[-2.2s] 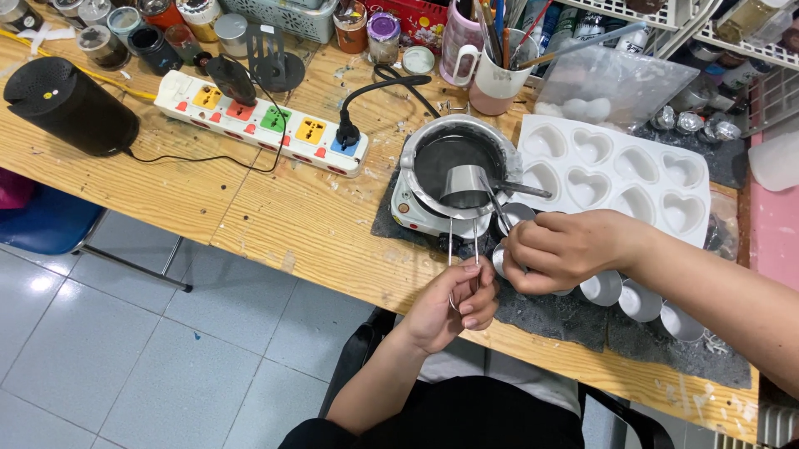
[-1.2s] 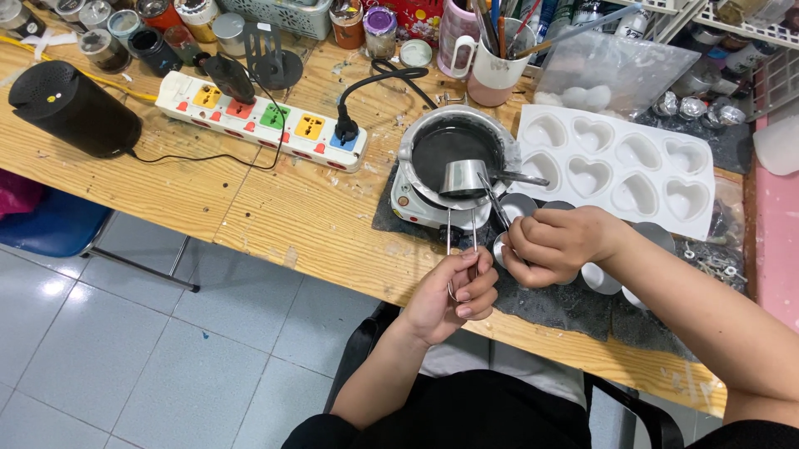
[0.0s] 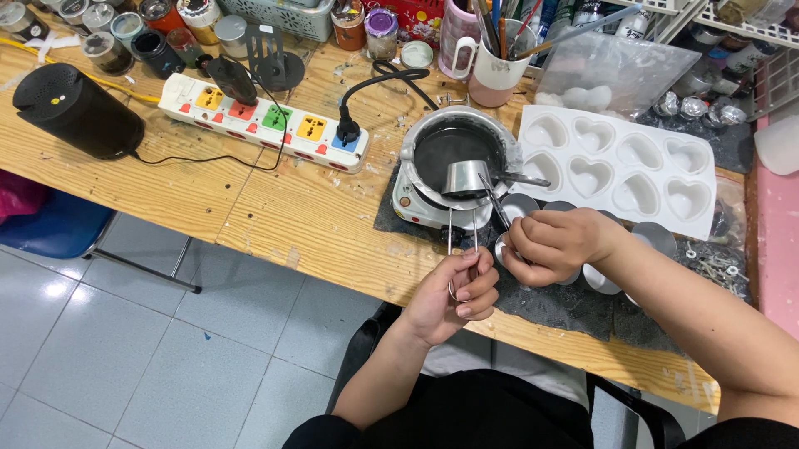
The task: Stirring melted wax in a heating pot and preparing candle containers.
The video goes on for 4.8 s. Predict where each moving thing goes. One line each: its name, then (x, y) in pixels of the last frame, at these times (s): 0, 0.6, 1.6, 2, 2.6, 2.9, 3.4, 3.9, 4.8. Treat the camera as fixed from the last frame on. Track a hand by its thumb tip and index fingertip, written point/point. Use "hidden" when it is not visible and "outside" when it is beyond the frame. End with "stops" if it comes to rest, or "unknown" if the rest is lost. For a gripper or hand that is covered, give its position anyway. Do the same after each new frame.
small aluminium candle cup: (466, 180) (466, 179) (521, 204) (702, 226) (700, 257) (690, 260) stops
metal tweezers: (498, 207) (498, 206) (599, 198) outside (777, 281) outside (787, 267) (772, 277) (772, 277)
long metal spoon: (518, 178) (518, 178) (518, 178) (518, 178) (518, 178) (518, 178) (518, 178) (518, 178) (492, 159)
left hand: (471, 252)/(476, 272) (470, 251)/(476, 272) (470, 251)/(472, 271) (464, 251)/(466, 271) (466, 254)/(468, 274) (465, 253)/(468, 274) (461, 256)/(468, 277) (457, 262)/(471, 283) (460, 263)/(473, 286)
right hand: (506, 233)/(507, 244) (507, 232)/(508, 244) (593, 208)/(598, 197) outside (778, 279)/(795, 282) outside (791, 284)/outside (540, 236)/(542, 184) (526, 165)/(512, 160)

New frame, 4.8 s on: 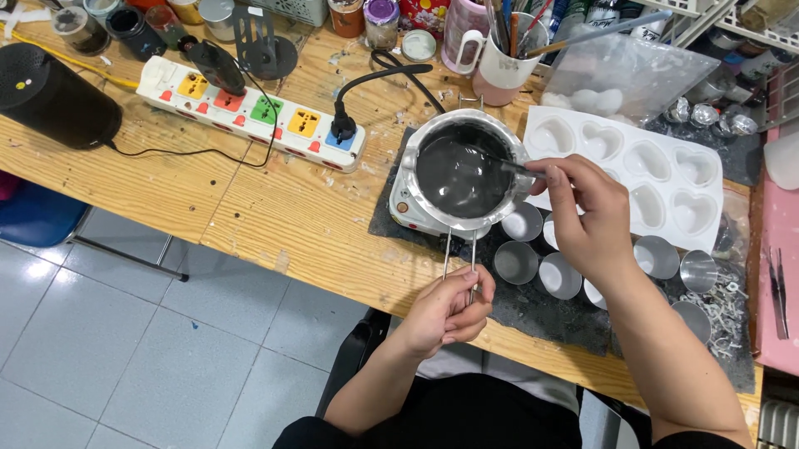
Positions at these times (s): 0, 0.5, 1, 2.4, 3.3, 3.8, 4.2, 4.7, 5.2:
long metal spoon: (509, 166) (506, 186) (506, 192) (545, 206) outside (531, 168) (507, 208) stops
right hand: (546, 174)/(530, 167) (577, 175)/(551, 175) (581, 193)/(557, 190) (635, 214)/(604, 210) outside (569, 207)/(562, 194) (537, 208)/(521, 207) (568, 222)/(543, 217) (574, 234)/(551, 229)

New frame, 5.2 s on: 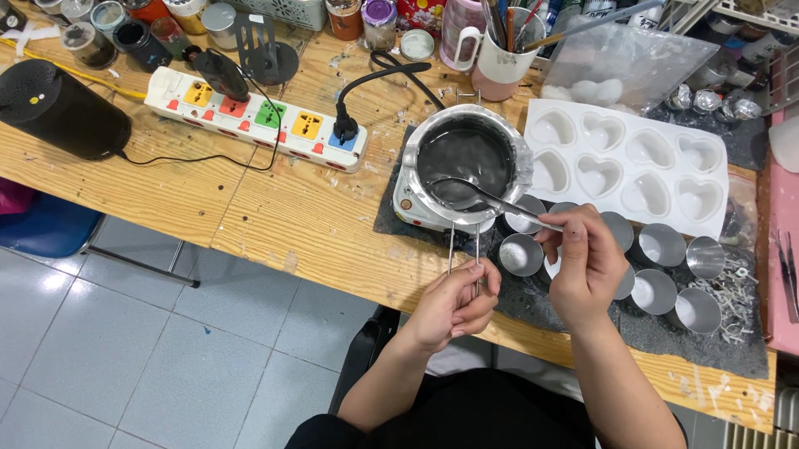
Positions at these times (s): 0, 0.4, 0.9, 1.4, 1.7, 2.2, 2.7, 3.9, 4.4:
long metal spoon: (503, 206) (505, 209) (505, 211) (515, 205) (517, 203) (509, 202) (534, 197) (508, 195) (521, 195)
right hand: (574, 223)/(551, 219) (578, 234)/(554, 230) (577, 236)/(552, 230) (594, 217)/(567, 214) (600, 224)/(576, 218) (589, 196)/(560, 200) (618, 199)/(589, 200) (579, 191)/(554, 190) (600, 193)/(573, 196)

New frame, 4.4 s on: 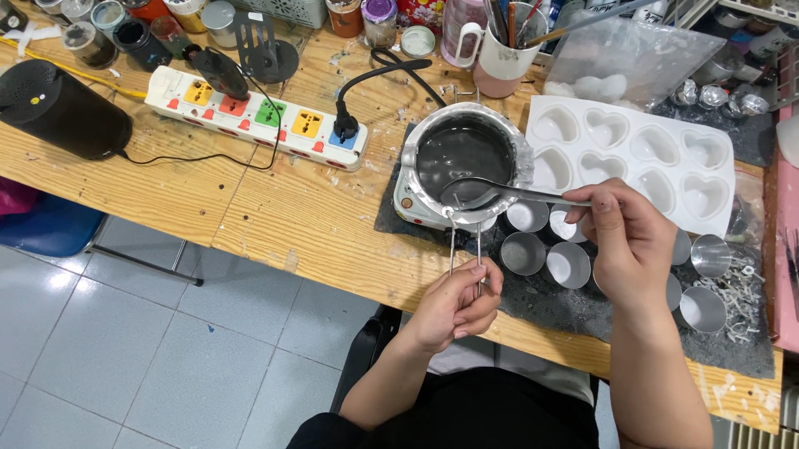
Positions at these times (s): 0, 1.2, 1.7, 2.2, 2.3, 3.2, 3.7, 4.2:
long metal spoon: (522, 195) (520, 200) (522, 186) (528, 183) (530, 182) outside (745, 248) (560, 236)
right hand: (601, 193)/(574, 195) (576, 208)/(562, 208) (600, 168)/(571, 180) (613, 151)/(582, 167) (618, 152)/(587, 166) outside outside (687, 224)/(641, 238)

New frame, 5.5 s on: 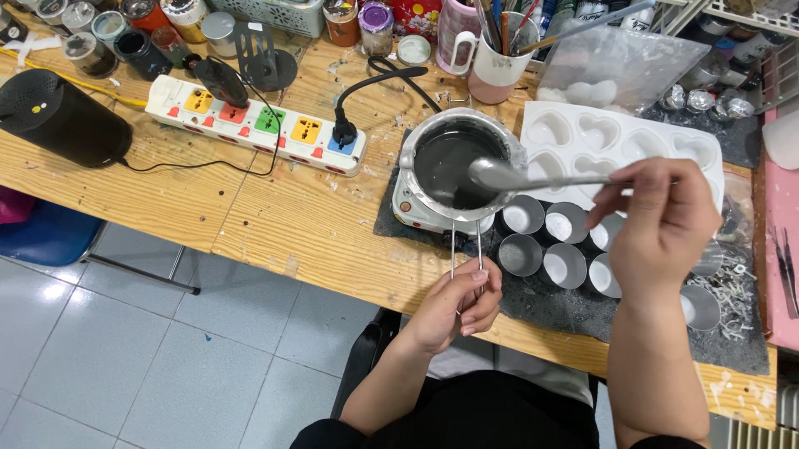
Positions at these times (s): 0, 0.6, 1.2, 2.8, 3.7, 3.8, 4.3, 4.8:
long metal spoon: (556, 182) (509, 193) (509, 194) (501, 212) (514, 195) (517, 195) (522, 194) (524, 197)
left hand: (481, 271)/(492, 288) (476, 267)/(490, 289) (477, 266)/(491, 288) (477, 264)/(492, 287) (478, 264)/(492, 287) (478, 265)/(492, 287) (478, 266)/(494, 282) (491, 282)/(506, 272)
right hand: (645, 164)/(616, 180) (556, 180)/(536, 189) (592, 188)/(564, 198) (557, 242)/(543, 239) (596, 176)/(568, 185) (601, 176)/(572, 186) (610, 184)/(580, 194) (607, 191)/(580, 198)

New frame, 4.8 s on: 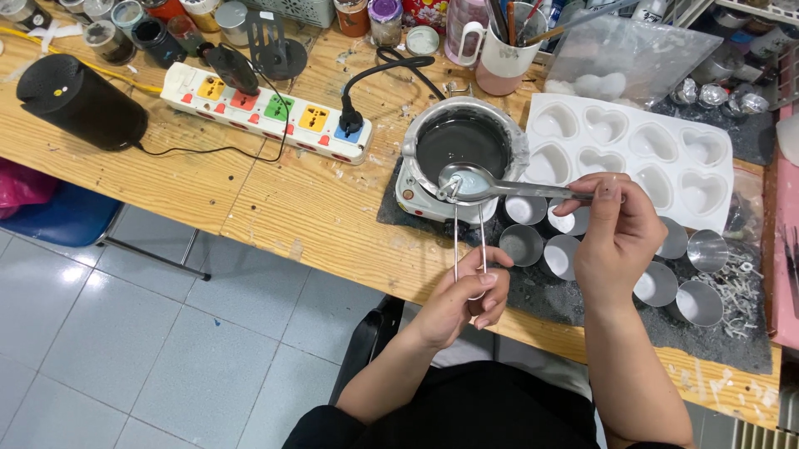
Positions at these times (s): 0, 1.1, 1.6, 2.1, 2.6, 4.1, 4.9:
long metal spoon: (524, 190) (616, 202) outside (740, 235) (495, 163) (504, 164) (488, 175)
clump of wicks with metal tabs: (449, 188) (534, 186) (784, 278) hidden hidden hidden hidden
left hand: (490, 274)/(505, 265) (474, 282)/(494, 271) (458, 260)/(481, 266) (461, 260)/(480, 269) (457, 261)/(477, 276) stops
right hand: (608, 184)/(581, 191) (740, 213)/(695, 218) outside outside (516, 196)/(515, 181) (529, 179)/(523, 174) (554, 157)/(530, 165)

